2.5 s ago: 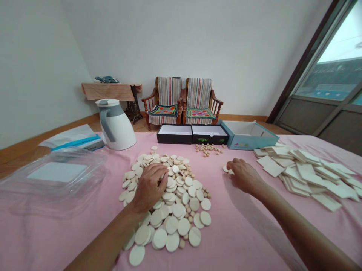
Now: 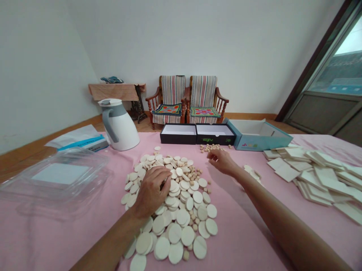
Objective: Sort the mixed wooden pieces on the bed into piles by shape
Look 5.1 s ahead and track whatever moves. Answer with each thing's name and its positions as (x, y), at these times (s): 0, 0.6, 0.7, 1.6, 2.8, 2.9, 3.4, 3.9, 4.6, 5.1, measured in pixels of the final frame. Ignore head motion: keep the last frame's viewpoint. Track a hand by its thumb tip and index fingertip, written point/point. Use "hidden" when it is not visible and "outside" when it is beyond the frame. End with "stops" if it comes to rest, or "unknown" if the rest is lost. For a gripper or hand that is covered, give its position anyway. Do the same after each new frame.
round wooden disc: (203, 182) (203, 182) (203, 182) (203, 182) (203, 182) (203, 182) (204, 181) (217, 177) (233, 173) (240, 174)
right hand: (213, 161)/(209, 159) (215, 161)/(211, 160) (216, 157)/(211, 153) (219, 158)/(213, 156) (217, 164)/(212, 163) (215, 162)/(210, 159) (207, 185)/(203, 180) (221, 179)/(219, 175) (234, 175)/(230, 171) (265, 194)/(260, 195)

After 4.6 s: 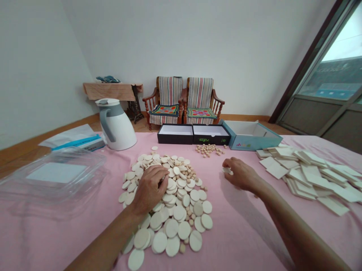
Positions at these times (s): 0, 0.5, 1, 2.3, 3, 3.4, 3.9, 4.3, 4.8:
round wooden disc: (227, 171) (235, 172) (235, 172) (235, 172) hidden hidden hidden hidden hidden
small wooden bead: hidden hidden hidden (201, 187) (211, 155) hidden hidden hidden hidden
small wooden bead: hidden hidden hidden hidden (197, 179) (195, 178) (203, 160) hidden hidden
right hand: (228, 173)/(225, 169) (257, 191)/(252, 192) (247, 183)/(246, 186) (208, 188)/(205, 189) (213, 159)/(210, 156) (200, 181)/(196, 180) (209, 162)/(201, 160) (195, 162)/(188, 159) (191, 161)/(187, 162)

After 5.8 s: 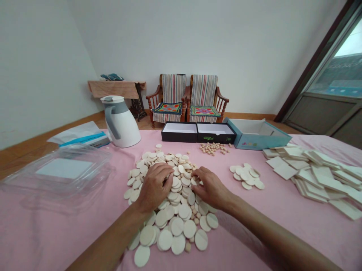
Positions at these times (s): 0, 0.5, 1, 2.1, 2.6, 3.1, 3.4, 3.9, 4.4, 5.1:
round wooden disc: (195, 181) (218, 171) hidden hidden hidden hidden hidden hidden hidden hidden
small wooden bead: hidden hidden hidden hidden hidden (193, 165) (204, 151) hidden hidden hidden
right hand: (196, 185)/(192, 179) (222, 173)/(213, 163) (205, 183)/(204, 181) (214, 183)/(208, 184) (207, 158)/(203, 156) (197, 166)/(192, 165) (208, 153)/(205, 151) (193, 154)/(189, 155) (183, 158)/(180, 160) (186, 259)/(174, 213)

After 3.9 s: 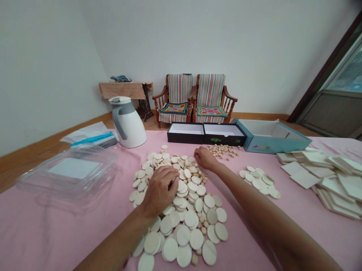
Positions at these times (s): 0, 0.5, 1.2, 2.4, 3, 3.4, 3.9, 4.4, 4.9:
heap of wooden discs and beads: (179, 206) (179, 206) (177, 204) (178, 198) (181, 189) (183, 182) (181, 179) (180, 177) (178, 180)
left hand: (178, 178)/(182, 176) (178, 178)/(182, 176) (179, 177)/(184, 174) (167, 169)/(172, 165) (156, 164)/(159, 159) (164, 170)/(169, 166) (161, 237)/(159, 223) (170, 203)/(168, 205) (192, 242)/(200, 208)
right hand: (199, 156)/(196, 157) (190, 160)/(187, 162) outside/(180, 220) (176, 222)/(172, 207) (149, 242)/(145, 224) (167, 197)/(162, 186) (209, 263)/(192, 222) (190, 201)/(181, 186) (212, 170)/(207, 165)

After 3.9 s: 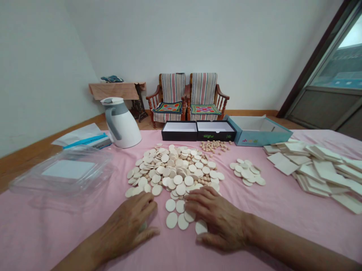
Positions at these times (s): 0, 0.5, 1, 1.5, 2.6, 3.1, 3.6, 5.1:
round wooden disc: hidden hidden hidden hidden (213, 163) (237, 154) (242, 157) hidden
round wooden disc: hidden hidden hidden hidden hidden (213, 165) (213, 164) (239, 153)
left hand: (158, 227)/(155, 215) (165, 196)/(163, 199) (186, 228)/(192, 199) (203, 232)/(207, 212) (211, 219)/(214, 205) (206, 213)/(205, 211) (201, 208)/(204, 205) (200, 206)/(204, 206)
right hand: (200, 244)/(185, 211) (183, 193)/(175, 180) (204, 163)/(199, 160) (203, 168)/(198, 165) (214, 166)/(210, 162) (236, 154)/(236, 151) (212, 166)/(207, 164) (243, 149)/(242, 148)

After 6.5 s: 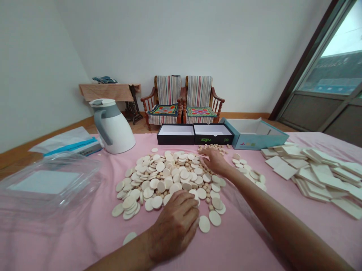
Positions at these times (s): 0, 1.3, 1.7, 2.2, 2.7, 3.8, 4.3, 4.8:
right hand: (205, 158)/(199, 155) (218, 185)/(213, 182) (213, 160)/(207, 160) (208, 151)/(205, 151) (197, 156)/(193, 156) (204, 163)/(200, 162) (203, 154)/(198, 152) (219, 152)/(219, 153)

